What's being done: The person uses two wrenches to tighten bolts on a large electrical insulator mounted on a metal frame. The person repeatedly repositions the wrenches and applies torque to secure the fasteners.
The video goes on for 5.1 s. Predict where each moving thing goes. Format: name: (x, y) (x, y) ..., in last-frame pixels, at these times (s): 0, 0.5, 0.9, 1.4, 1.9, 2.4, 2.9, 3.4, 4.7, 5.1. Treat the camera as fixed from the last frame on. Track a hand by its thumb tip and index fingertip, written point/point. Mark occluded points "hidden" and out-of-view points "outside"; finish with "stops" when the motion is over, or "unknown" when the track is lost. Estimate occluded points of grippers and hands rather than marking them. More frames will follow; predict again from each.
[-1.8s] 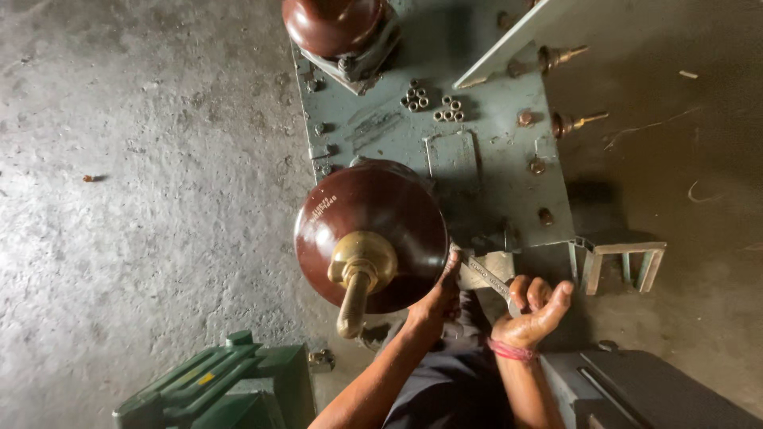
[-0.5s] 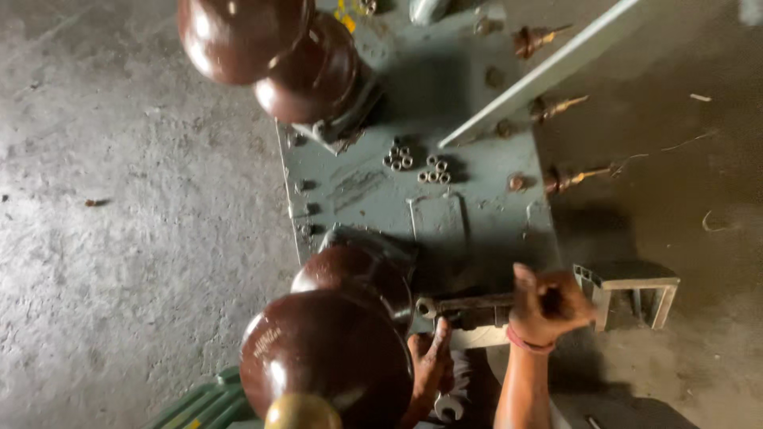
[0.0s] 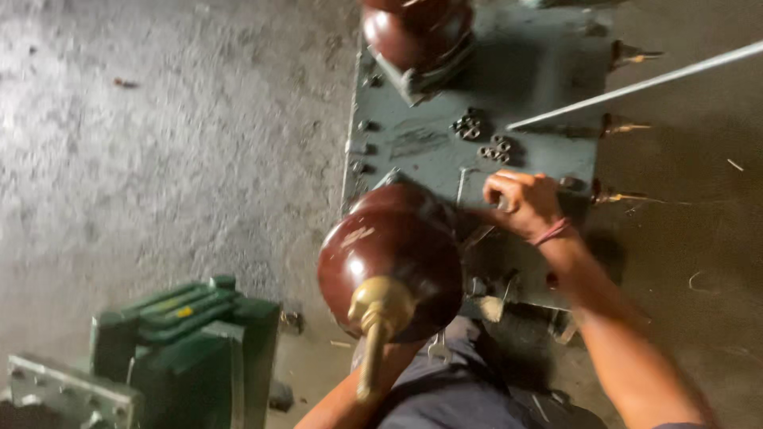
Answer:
long steel wrench: (477, 214) (567, 248) (508, 312) (489, 313) (515, 304) (541, 294) (455, 289) (517, 291) (485, 291) (474, 297)
short open-ended steel wrench: (440, 338) (462, 317) (475, 313) (465, 315) (447, 314) (451, 297) (440, 309) (446, 296) (447, 293) (441, 296)
left hand: (418, 308)/(433, 311) (457, 260)/(468, 257) (479, 263)/(482, 266) (466, 257)/(470, 256) (464, 262)/(472, 253) (459, 261)/(468, 255) (456, 267)/(472, 257) (459, 258)/(467, 252) stops
right hand: (470, 212)/(494, 198) (568, 250)/(603, 250) (499, 314)/(517, 336) (480, 331)/(504, 326) (525, 187)/(507, 169) (530, 321)/(529, 339) (451, 298)/(438, 304) (530, 303)/(525, 301) (495, 311)/(475, 317) (486, 314)/(468, 315)

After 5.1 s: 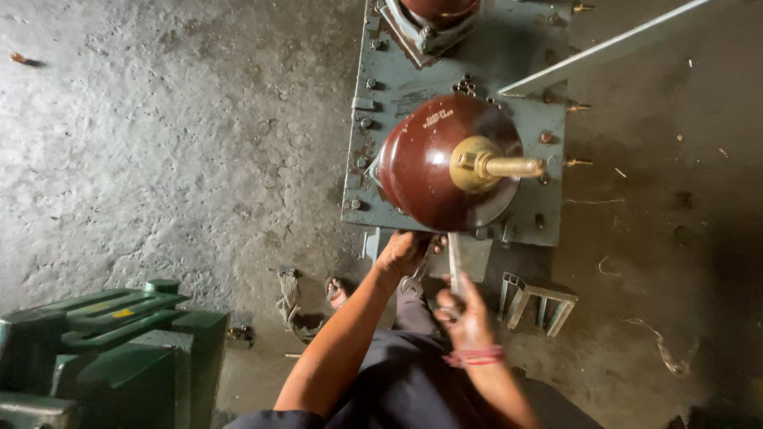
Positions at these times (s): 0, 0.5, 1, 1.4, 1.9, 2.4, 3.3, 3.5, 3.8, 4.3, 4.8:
long steel wrench: (454, 262) (480, 257) (507, 252) (475, 255) (499, 234) (521, 214) (460, 259) (462, 261) (488, 253) (542, 236) (489, 253)
short open-ended steel wrench: (421, 267) (418, 270) (422, 265) (421, 266) (407, 276) (413, 264) (425, 263) (420, 265) (415, 267) (421, 267) (426, 265)
right hand: (467, 275)/(449, 280) (468, 139)/(473, 140) (557, 264)/(537, 267) (506, 275)/(492, 276) (505, 102)/(479, 113) (567, 189)/(564, 191) (481, 289)/(466, 276) (497, 286)/(477, 281) (530, 152)/(511, 154) (616, 217)/(609, 203) (547, 275)/(527, 270)

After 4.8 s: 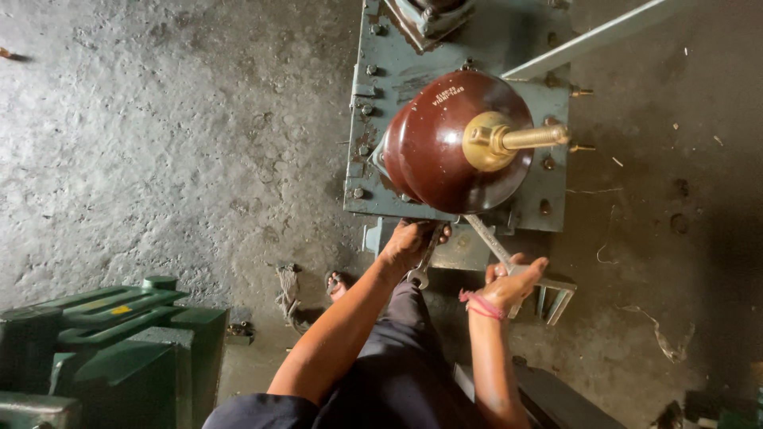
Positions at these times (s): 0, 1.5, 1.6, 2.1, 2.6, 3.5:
short open-ended steel wrench: (427, 254) (428, 255) (428, 257) (425, 263) (404, 272) (431, 255)
left hand: (438, 219)/(442, 214) (438, 219)/(443, 214) (436, 219)/(442, 212) (433, 223)/(436, 211) (434, 236)/(441, 232) (441, 221)/(447, 214)
right hand: (548, 260)/(528, 257) (538, 259)/(515, 259) (534, 265)/(510, 265) (524, 270)/(504, 268) (500, 89)/(484, 109) (550, 252)/(527, 254)

